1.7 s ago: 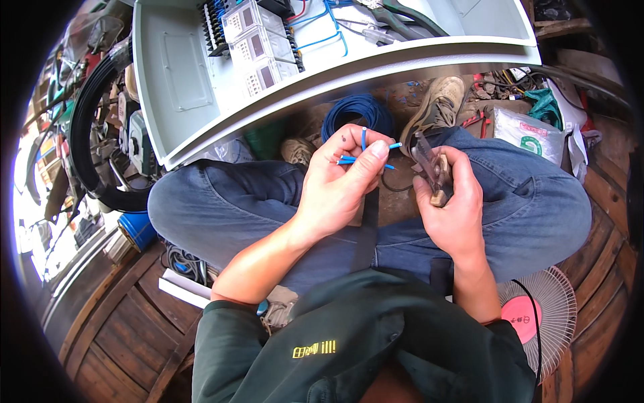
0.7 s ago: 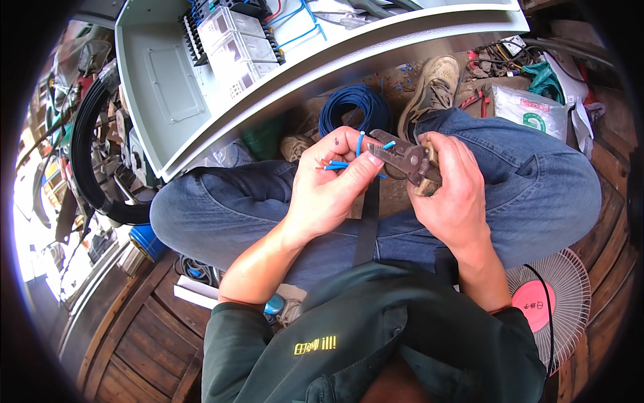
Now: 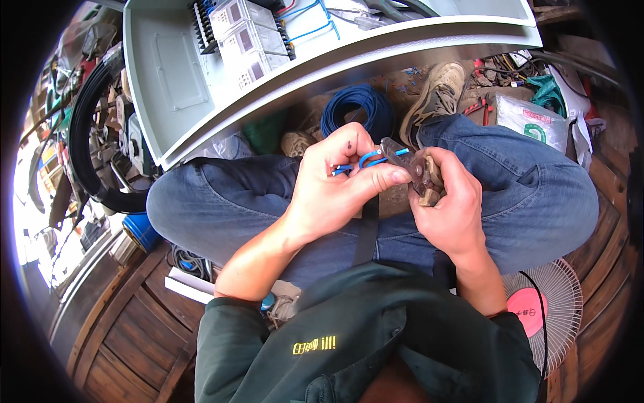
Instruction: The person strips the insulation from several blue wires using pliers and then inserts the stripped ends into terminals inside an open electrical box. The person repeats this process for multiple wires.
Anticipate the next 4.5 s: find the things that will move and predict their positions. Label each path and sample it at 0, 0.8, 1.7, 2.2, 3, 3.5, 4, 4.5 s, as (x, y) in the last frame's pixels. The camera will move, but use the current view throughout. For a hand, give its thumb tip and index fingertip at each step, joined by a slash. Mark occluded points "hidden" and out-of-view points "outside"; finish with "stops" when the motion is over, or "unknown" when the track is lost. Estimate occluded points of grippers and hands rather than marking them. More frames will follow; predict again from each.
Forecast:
bunch of short blue wires: (364, 162) (359, 154) (363, 135) (374, 153) (373, 155) (370, 157) (368, 157) (350, 136)
worn wire-stripping pliers: (417, 170) (417, 171) (416, 163) (417, 164) (416, 165) (420, 165) (413, 167) (612, 255)
left hand: (404, 176)/(371, 174) (401, 161)/(386, 157) (380, 132)/(388, 125) (390, 151)/(393, 137) (389, 156)/(393, 138) (395, 163)/(386, 149) (394, 159)/(366, 167) (372, 143)/(371, 138)
right hand: (412, 183)/(422, 157) (399, 196)/(404, 174) (410, 185)/(425, 147) (413, 181)/(428, 146) (414, 174)/(426, 149) (419, 179)/(428, 158) (403, 185)/(414, 165) unknown

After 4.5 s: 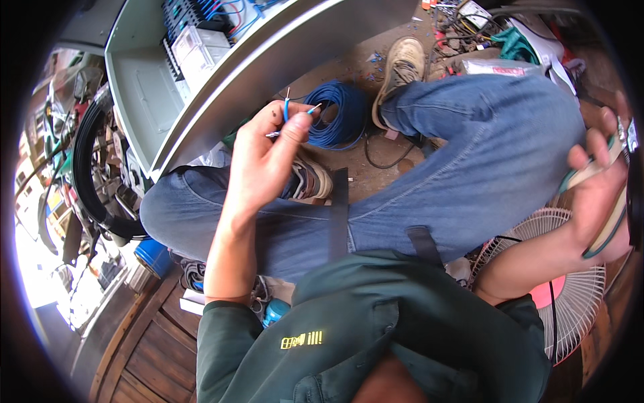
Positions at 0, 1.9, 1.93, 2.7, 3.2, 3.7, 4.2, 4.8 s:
bunch of short blue wires: (289, 116) (258, 187) (248, 187) (180, 0) (132, 31) (129, 36) (140, 25) (157, 16)
left hand: (308, 116)/(313, 115) (275, 182)/(278, 190) (266, 182)/(272, 189) outside (146, 18)/(165, 14) (140, 34)/(158, 23) (144, 16)/(157, 8) (165, 15)/(178, 9)

